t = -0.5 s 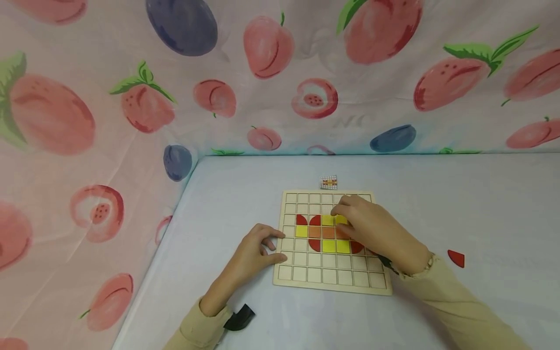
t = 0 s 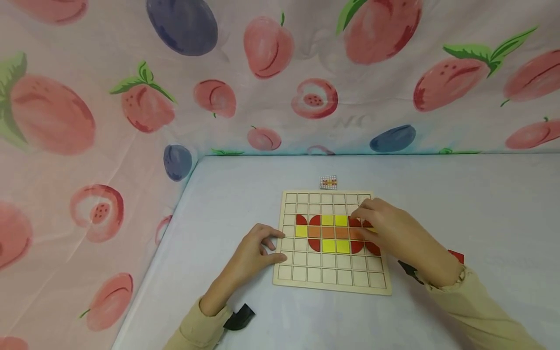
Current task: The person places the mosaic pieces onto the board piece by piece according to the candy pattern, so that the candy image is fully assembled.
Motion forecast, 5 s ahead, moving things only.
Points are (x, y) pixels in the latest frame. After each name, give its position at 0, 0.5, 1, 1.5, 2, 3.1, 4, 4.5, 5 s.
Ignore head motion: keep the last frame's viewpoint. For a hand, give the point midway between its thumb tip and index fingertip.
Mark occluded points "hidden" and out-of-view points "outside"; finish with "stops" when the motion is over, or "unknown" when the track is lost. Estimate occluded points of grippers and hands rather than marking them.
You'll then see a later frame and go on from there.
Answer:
red quarter-circle mosaic piece: (457, 257) (457, 257) (457, 257) (457, 257) (457, 257) (456, 257) (437, 243) (415, 236) (395, 238)
right hand: (355, 229) (379, 234) (400, 240) (415, 250) (434, 256) (449, 261) (429, 253) (407, 243) (391, 246)

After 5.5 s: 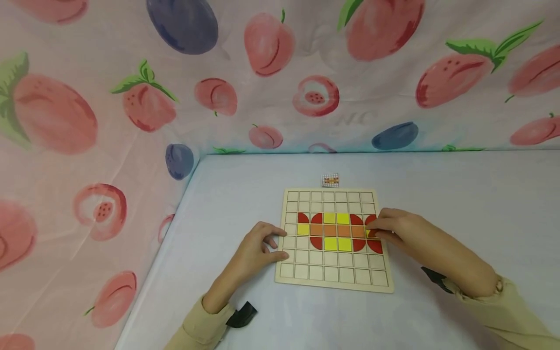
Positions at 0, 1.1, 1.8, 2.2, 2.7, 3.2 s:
red quarter-circle mosaic piece: (373, 233) (332, 233) (315, 238) (305, 240) (301, 242) (301, 243)
right hand: (372, 237) (331, 236) (316, 239) (306, 241) stops

